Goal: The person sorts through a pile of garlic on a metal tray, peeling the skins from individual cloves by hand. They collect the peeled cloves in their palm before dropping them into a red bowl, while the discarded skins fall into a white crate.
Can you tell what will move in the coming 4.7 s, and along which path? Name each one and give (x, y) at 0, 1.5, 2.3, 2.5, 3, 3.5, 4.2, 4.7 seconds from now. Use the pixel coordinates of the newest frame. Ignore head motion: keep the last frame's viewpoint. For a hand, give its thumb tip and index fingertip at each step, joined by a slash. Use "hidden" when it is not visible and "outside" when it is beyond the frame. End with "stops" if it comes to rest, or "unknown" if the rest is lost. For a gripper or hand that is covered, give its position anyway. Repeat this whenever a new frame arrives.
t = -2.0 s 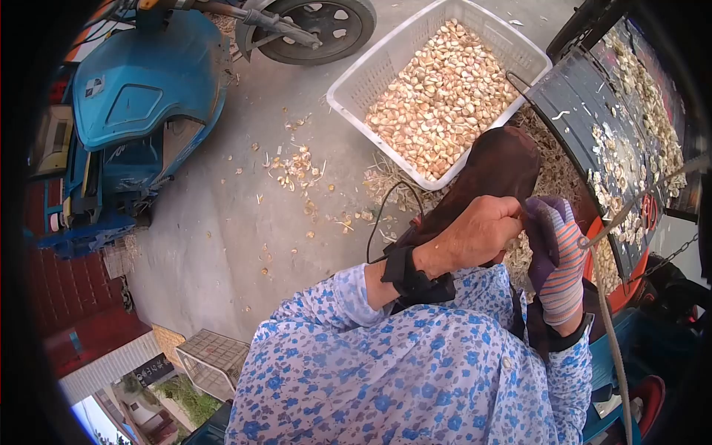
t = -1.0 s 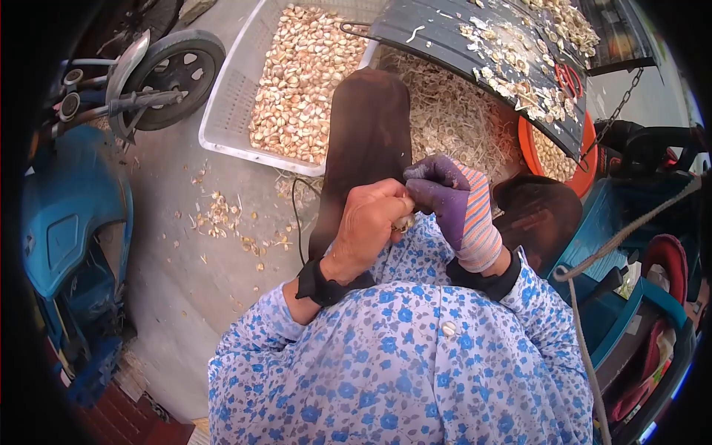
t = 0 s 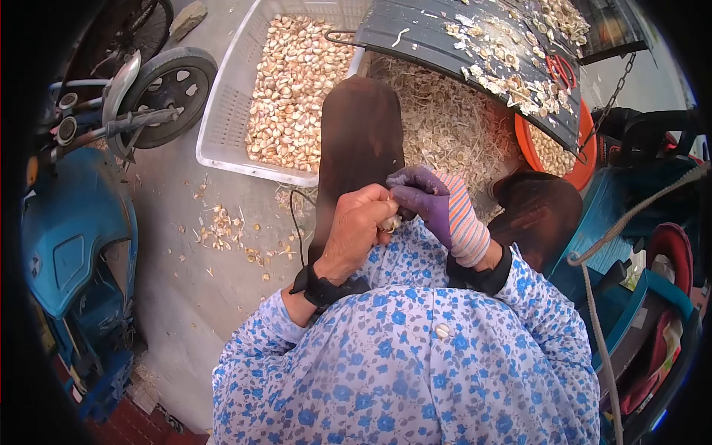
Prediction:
pinkish garlic clove: (390, 220) hidden (323, 306) (324, 302) (396, 247) (442, 143) (475, 137) (492, 114)
left hand: (390, 204)/(399, 211) (499, 303)/(510, 300) (439, 151)/(472, 175) (417, 135)/(458, 157) (423, 40)/(449, 55) (349, 106)/(369, 117) (466, 141)/(466, 128) (482, 114)/(487, 104)
right hand: (397, 191)/(394, 187) (574, 186)/(555, 140) (416, 191)/(396, 188) (400, 189)/(380, 185) (401, 156)/(352, 191) (439, 139)/(420, 132) (478, 162)/(478, 132) (512, 129)/(500, 107)

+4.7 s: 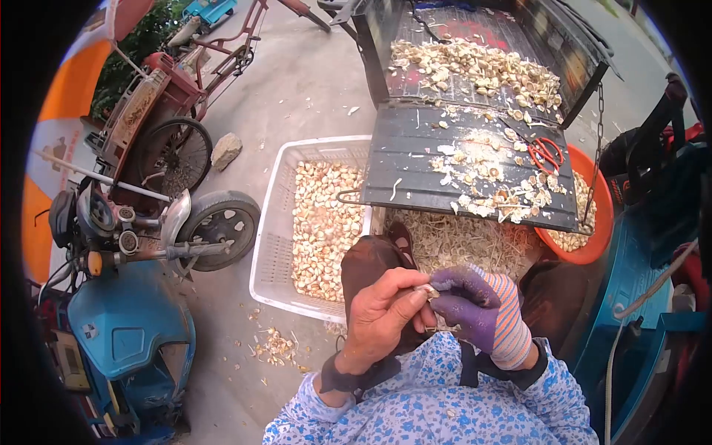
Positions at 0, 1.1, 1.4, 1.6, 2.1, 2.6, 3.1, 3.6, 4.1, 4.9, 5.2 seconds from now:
pinkish garlic clove: (427, 291) hidden hidden (279, 211) hidden hidden hidden hidden hidden hidden hidden
pile of unpeeled garlic: (478, 69) (478, 69) (478, 69) (478, 69) (478, 69) (478, 69) (485, 83) (490, 76) (495, 93) (497, 107) (507, 92)
right hand: (438, 302)/(431, 286) (465, 288)/(458, 266) (459, 285)/(455, 266) (478, 273)/(474, 262) (546, 188)/(558, 181) (528, 136)/(534, 119) (529, 134)/(528, 116) (529, 131)/(528, 115) (528, 131)/(528, 120) stops

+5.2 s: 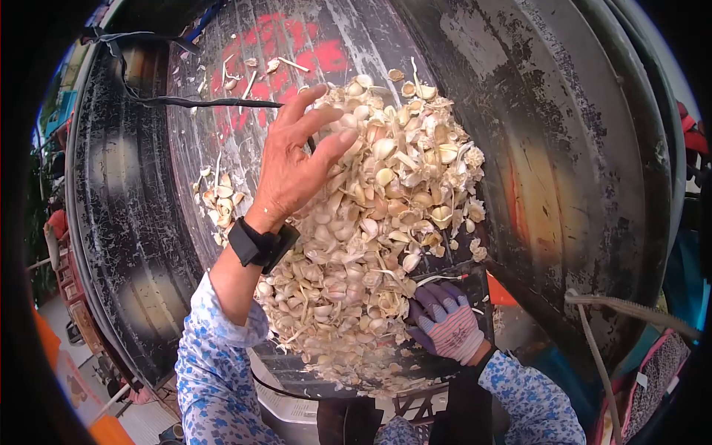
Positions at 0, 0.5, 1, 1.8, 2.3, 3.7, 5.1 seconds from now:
pile of unpeeled garlic: (367, 217) (366, 245) (364, 271) (323, 286) (342, 296) (365, 318) (364, 314)
left hand: (349, 138)/(337, 115) (423, 197)/(430, 176) (375, 111)/(366, 82) (201, 182)/(186, 169) (296, 302)/(306, 270) (456, 262)/(472, 237) (324, 332)/(317, 305)
right hand: (416, 332)/(415, 308) (415, 334)/(418, 312) (413, 334)/(412, 310) (412, 287)/(437, 249) (357, 325)/(363, 288) (424, 335)/(440, 312) (423, 332)/(433, 308)

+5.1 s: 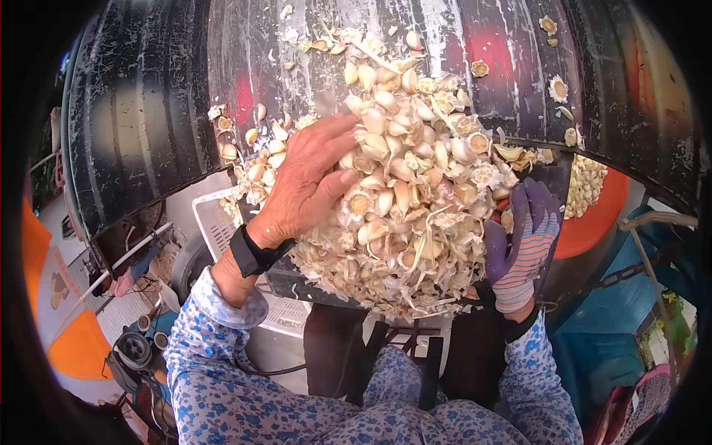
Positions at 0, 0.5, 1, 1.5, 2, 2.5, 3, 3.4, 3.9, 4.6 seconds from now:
pile of unpeeled garlic: (400, 195) (386, 185) (386, 209) (386, 209) (384, 211) (387, 207) (393, 218) (385, 213) stops
left hand: (356, 179)/(358, 135) (370, 39)/(363, 4) (451, 68)/(448, 21) (295, 34)/(288, 6) (268, 123)/(261, 93) (266, 160)/(246, 131) (309, 252)/(300, 201) (277, 211)/(259, 169) (328, 347)/(315, 329) (365, 322)/(362, 310)
right hand: (491, 223)/(517, 187) (489, 252)/(509, 214) (497, 264)/(513, 227) (518, 260)/(524, 229) (554, 217)/(573, 194) (550, 214)/(565, 196) (562, 258)/(581, 232) (533, 384)/(562, 368) (442, 416)/(460, 406) (389, 345)/(393, 336)

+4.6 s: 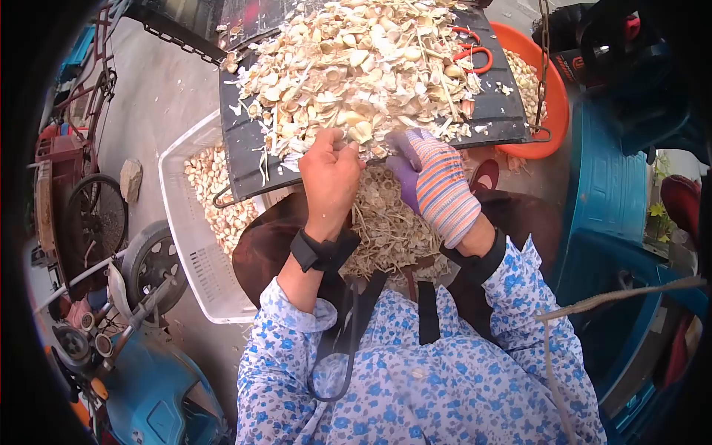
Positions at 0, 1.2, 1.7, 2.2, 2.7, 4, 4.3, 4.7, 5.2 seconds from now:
handful of garlic cloves: hidden (381, 159) (372, 186) (317, 173) (337, 184) hidden hidden (302, 165) (306, 173)
left hand: (355, 143)/(349, 136) (381, 162)/(390, 154) (367, 168)/(373, 157) (305, 147)/(317, 147) (336, 149)/(344, 155) (289, 153)/(298, 158) (285, 159)/(295, 163) (305, 165)/(310, 159) (298, 172)/(305, 166)
right hand: (394, 161)/(395, 144) (392, 163)/(390, 152) (384, 161)/(385, 150) (354, 132)/(353, 113) (352, 159)/(355, 149) (304, 177)/(302, 163) (301, 181)/(303, 173) (315, 153)/(316, 143) (317, 153)/(320, 146)

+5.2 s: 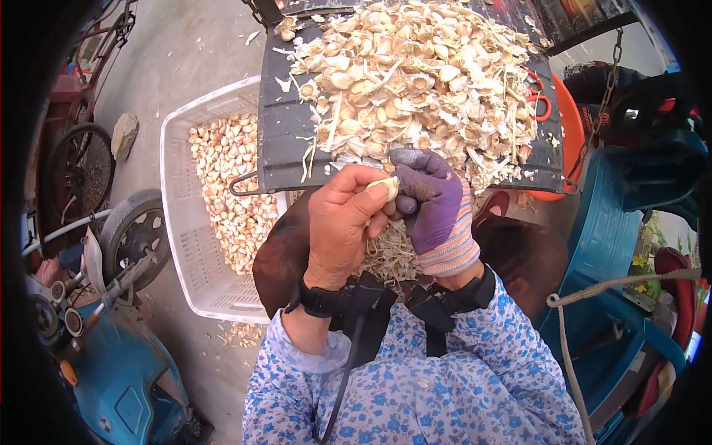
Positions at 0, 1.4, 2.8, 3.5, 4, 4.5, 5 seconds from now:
handful of garlic cloves: (384, 188) (338, 170) (290, 156) (306, 153) (333, 149) (335, 148) (417, 162)
large pale garlic clove: hidden hidden hidden hidden hidden (383, 79) (444, 118)
left hand: (382, 187)/(388, 181) (330, 143)/(340, 139) (274, 118)/(283, 120) (291, 115)/(310, 121) (314, 109)/(339, 116) (312, 105)/(345, 113) (425, 118)/(435, 125)
right hand: (401, 169)/(399, 160) (418, 98)/(407, 89) (402, 109)/(398, 94) (385, 104)/(389, 94) (405, 112)/(411, 102) (394, 103)/(397, 89) (458, 163)/(456, 142)

